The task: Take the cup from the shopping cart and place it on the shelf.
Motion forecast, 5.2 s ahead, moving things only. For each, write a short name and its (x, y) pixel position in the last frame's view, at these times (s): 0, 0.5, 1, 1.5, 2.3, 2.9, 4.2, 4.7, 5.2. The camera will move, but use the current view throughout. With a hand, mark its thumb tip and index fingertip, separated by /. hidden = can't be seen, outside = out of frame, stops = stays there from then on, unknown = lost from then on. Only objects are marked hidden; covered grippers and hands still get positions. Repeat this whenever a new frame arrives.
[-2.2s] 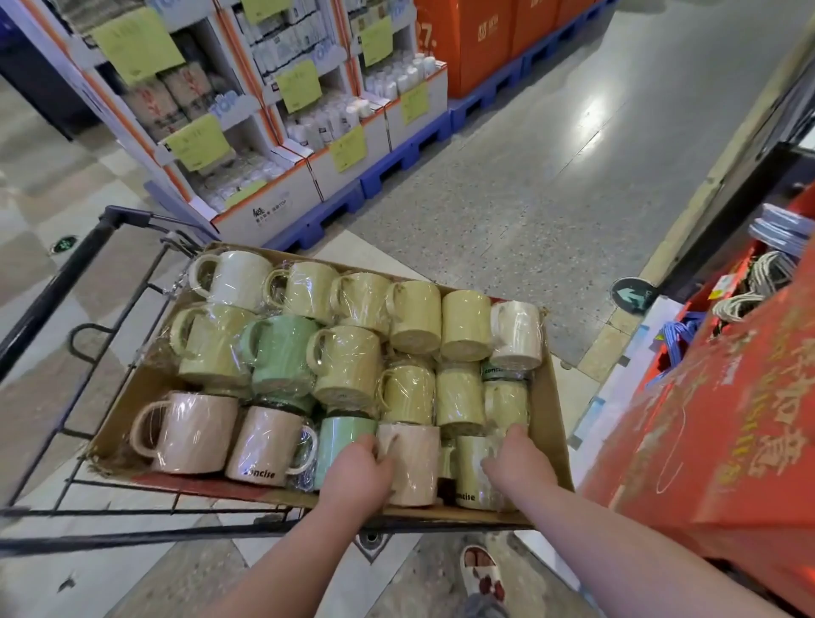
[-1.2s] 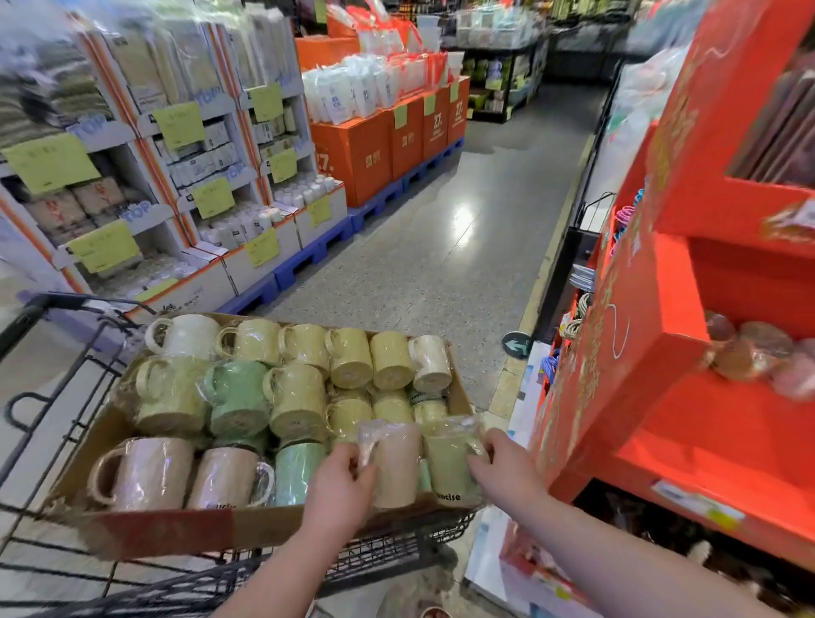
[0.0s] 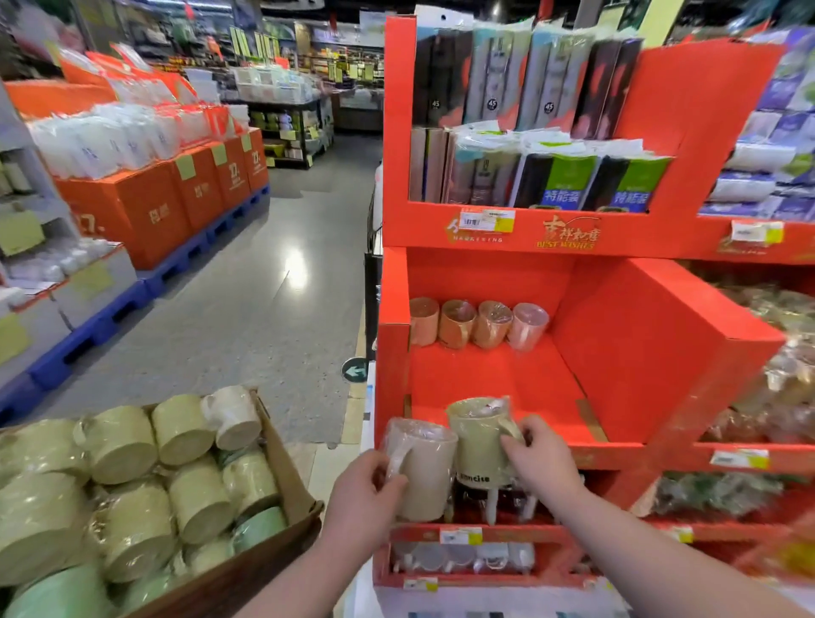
pale pink wrapped mug: (422, 469) (479, 384) (464, 355) (441, 341) stops
olive mug with lettering: (481, 442) (517, 380) (508, 365) (487, 360) (470, 352) (480, 351) (471, 339) (478, 340) (478, 340)
left hand: (397, 470)/(386, 482) (460, 391)/(459, 391) (447, 365)/(448, 364) (435, 361)/(433, 357) (455, 388)/(437, 384) (455, 411)/(440, 411) (451, 409)/(440, 409) (452, 414)/(440, 410) (404, 528)/(380, 513)
right hand: (503, 435)/(511, 439) (537, 371)/(543, 374) (525, 369)/(527, 364) (503, 369)/(508, 362) (467, 379)/(468, 380) (480, 361)/(480, 333) (476, 349)/(474, 320) (487, 383)/(477, 370) (457, 471)/(443, 455)

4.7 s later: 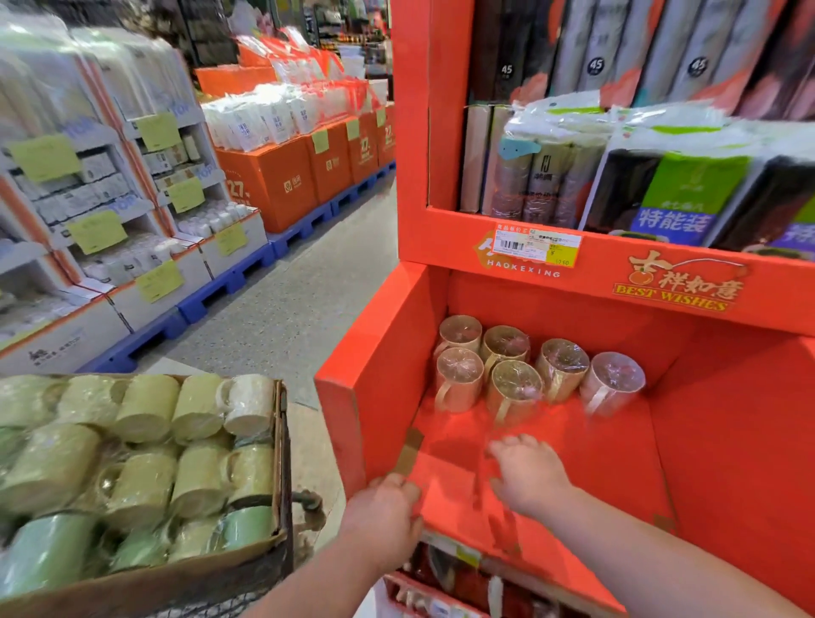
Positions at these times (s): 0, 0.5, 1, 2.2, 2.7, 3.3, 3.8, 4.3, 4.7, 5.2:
mint green wrapped mug: hidden outside outside outside outside outside outside outside outside (69, 484)
pale yellow mug with lettering: (51, 468) (51, 468) (51, 468) (51, 468) (51, 468) (34, 475) (40, 483) (61, 486) (77, 474) (154, 482)
left hand: (420, 506)/(414, 490) outside outside outside outside outside outside outside outside (23, 474)/outside
right hand: (492, 471)/(488, 445) (372, 612)/(372, 572) outside (58, 494)/(62, 487) outside/(3, 473) outside outside/(10, 481) (17, 475)/(58, 454) (42, 461)/(49, 460) (113, 483)/(123, 471)

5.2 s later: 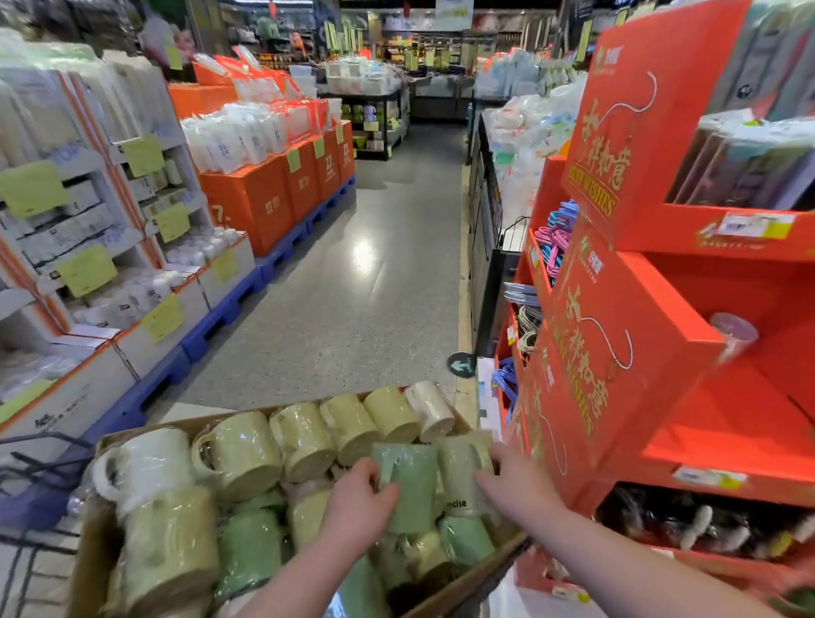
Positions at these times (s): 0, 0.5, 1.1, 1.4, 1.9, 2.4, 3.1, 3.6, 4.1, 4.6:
mint green wrapped mug: (406, 487) (560, 528) outside outside outside (732, 401) (697, 385) (693, 385) (727, 390) (772, 399)
pale yellow mug with lettering: (465, 474) (630, 531) outside outside outside (810, 406) (736, 369) (718, 365) stops
left hand: (390, 479)/(377, 488) (553, 516)/(546, 521) outside outside outside (731, 401)/(738, 400) (707, 391)/(713, 390) (703, 389)/(708, 391) (732, 391)/(732, 393) (763, 403)/(740, 385)
right hand: (480, 470)/(470, 461) (663, 537)/(648, 517) outside outside outside outside (750, 397)/(754, 398) (721, 388)/(717, 391) (746, 360)/(736, 356) (789, 390)/(769, 347)

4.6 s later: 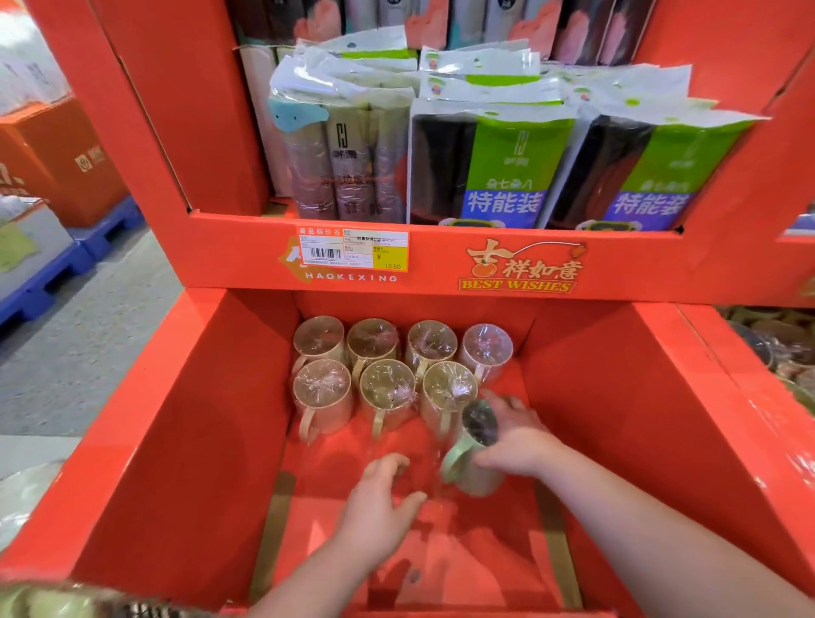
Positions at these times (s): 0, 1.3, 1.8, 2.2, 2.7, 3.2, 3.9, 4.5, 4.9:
mint green wrapped mug: (479, 449) (490, 400) (504, 398) (504, 398) (504, 398) (504, 398) (504, 398) hidden hidden
left hand: (420, 485)/(410, 453) (377, 514)/(370, 486) (361, 528)/(358, 483) (339, 547)/(350, 502) (328, 610)/(340, 540) outside outside unknown
right hand: (470, 454)/(478, 382) (480, 432)/(480, 362) (446, 478)/(448, 441) (427, 536)/(432, 493) (408, 614)/(415, 555) outside outside outside outside

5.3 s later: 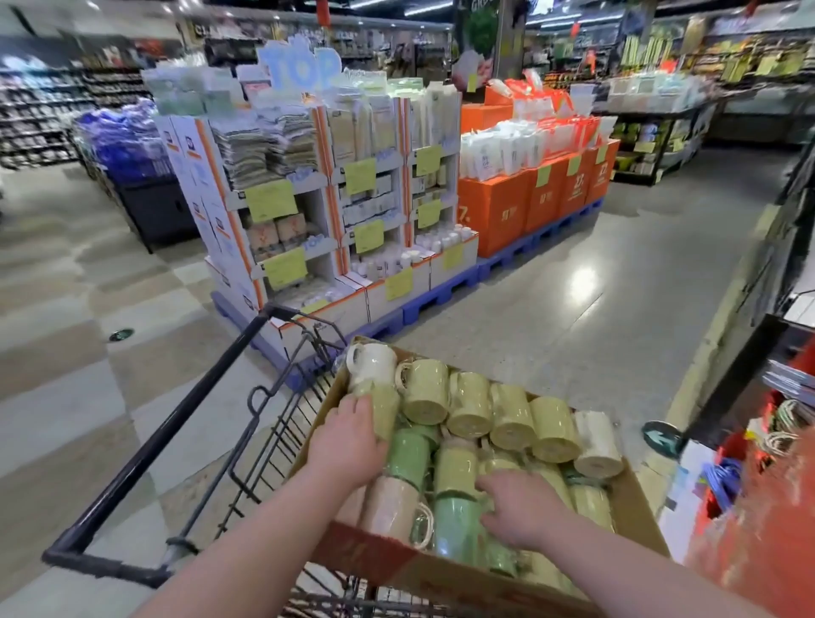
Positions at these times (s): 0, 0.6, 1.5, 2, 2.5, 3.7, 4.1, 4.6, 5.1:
yellow-green wrapped mug: (377, 408) (377, 415) (501, 467) (500, 463) (501, 468) outside outside outside outside
white mug with lettering: (597, 443) (597, 443) (597, 420) (588, 447) (597, 458) outside outside outside outside
left hand: (384, 435)/(366, 392) (386, 389)/(371, 395) (496, 442)/(484, 443) (494, 439)/(485, 439) (497, 450)/(486, 447) outside outside outside outside
right hand: (488, 506)/(477, 483) (520, 464)/(509, 444) (574, 419)/(570, 403) (601, 427)/(603, 413) (616, 448)/(616, 444) outside outside outside outside

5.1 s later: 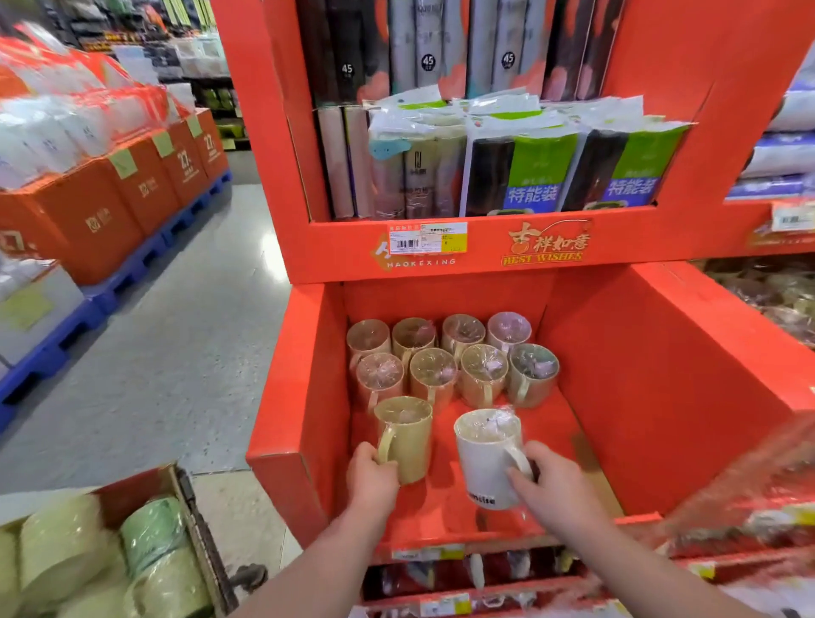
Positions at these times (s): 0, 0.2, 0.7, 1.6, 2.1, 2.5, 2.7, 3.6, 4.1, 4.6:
yellow-green wrapped mug: (404, 438) (407, 421) (396, 419) stops
white mug with lettering: (489, 457) (476, 443) (455, 429) (451, 409) (446, 411) (443, 407) (441, 406) (446, 405) (453, 402) (453, 402)
left hand: (387, 467)/(379, 467) (389, 455)/(382, 451) (376, 453)/(372, 451) (400, 429)/(365, 395) (404, 429)/(363, 398) (394, 432)/(362, 399) (397, 430)/(365, 398) (404, 427)/(365, 401) (414, 439)/(393, 404) (429, 496)/(409, 447)
right hand: (507, 462)/(520, 473) (489, 448)/(501, 453) (473, 442)/(489, 443) (449, 442)/(462, 454) (451, 444)/(455, 450) (456, 418)/(456, 410) (443, 418)/(449, 412) (438, 426)/(451, 415) (459, 425)/(448, 406) (455, 469)/(430, 438)

